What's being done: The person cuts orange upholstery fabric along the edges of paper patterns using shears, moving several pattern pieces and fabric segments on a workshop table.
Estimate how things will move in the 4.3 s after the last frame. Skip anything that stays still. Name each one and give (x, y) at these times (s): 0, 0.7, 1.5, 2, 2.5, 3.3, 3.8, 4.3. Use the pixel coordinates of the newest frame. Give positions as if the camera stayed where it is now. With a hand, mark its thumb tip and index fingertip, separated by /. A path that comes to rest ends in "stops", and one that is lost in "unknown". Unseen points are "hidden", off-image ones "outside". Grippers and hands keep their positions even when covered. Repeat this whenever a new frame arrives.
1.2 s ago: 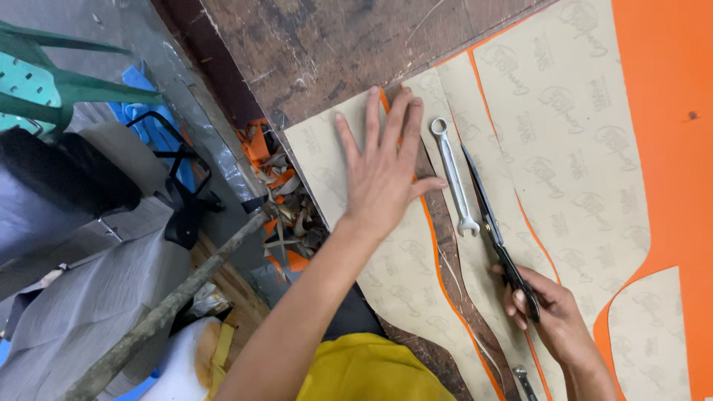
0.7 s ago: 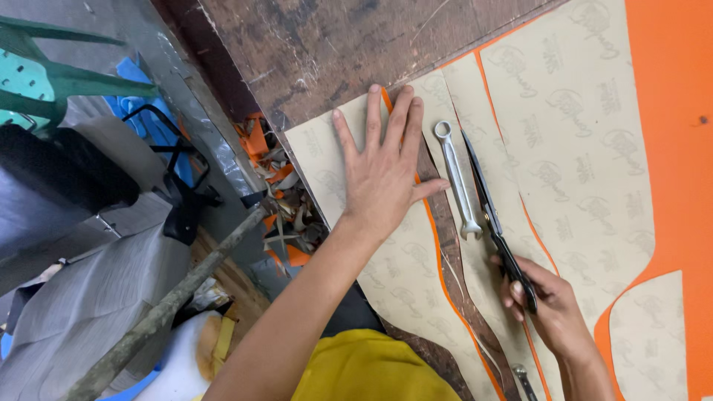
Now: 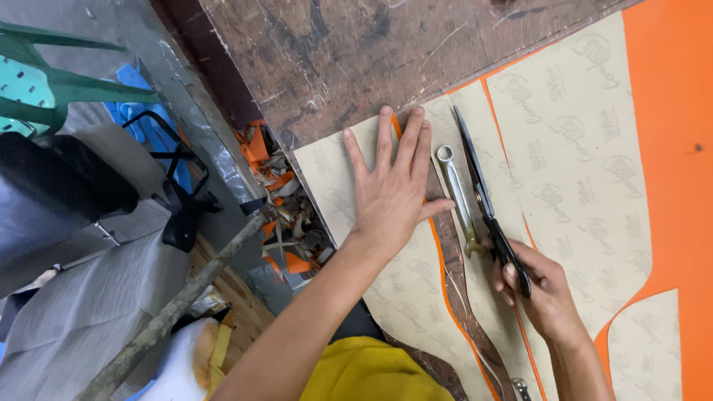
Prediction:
black-handled shears: (486, 206) (485, 199) (499, 227) (485, 191) (551, 260) (506, 342) outside outside
bright silver wrench: (459, 200) (459, 200) (459, 200) (459, 200) (459, 200) (473, 191) (488, 166) (488, 166)
darker steel wrench: (522, 392) (522, 392) (522, 392) (522, 392) (522, 392) (522, 392) outside (507, 397)
narrow beige paper pattern strip: (482, 287) (482, 287) (482, 287) (482, 287) (482, 287) (482, 287) (477, 300) (464, 306)
left hand: (450, 209)/(420, 125) (452, 209)/(424, 124) (452, 206)/(421, 126) (451, 207)/(423, 126) (446, 192)/(426, 117) (473, 162)/(477, 163) (466, 316)/(498, 304) (449, 324)/(477, 315)
right hand: (506, 266)/(487, 248) (501, 261)/(487, 244) (523, 283)/(508, 267) (500, 245)/(487, 227) (552, 319)/(535, 297) (480, 389)/(475, 365) outside/(483, 395) outside

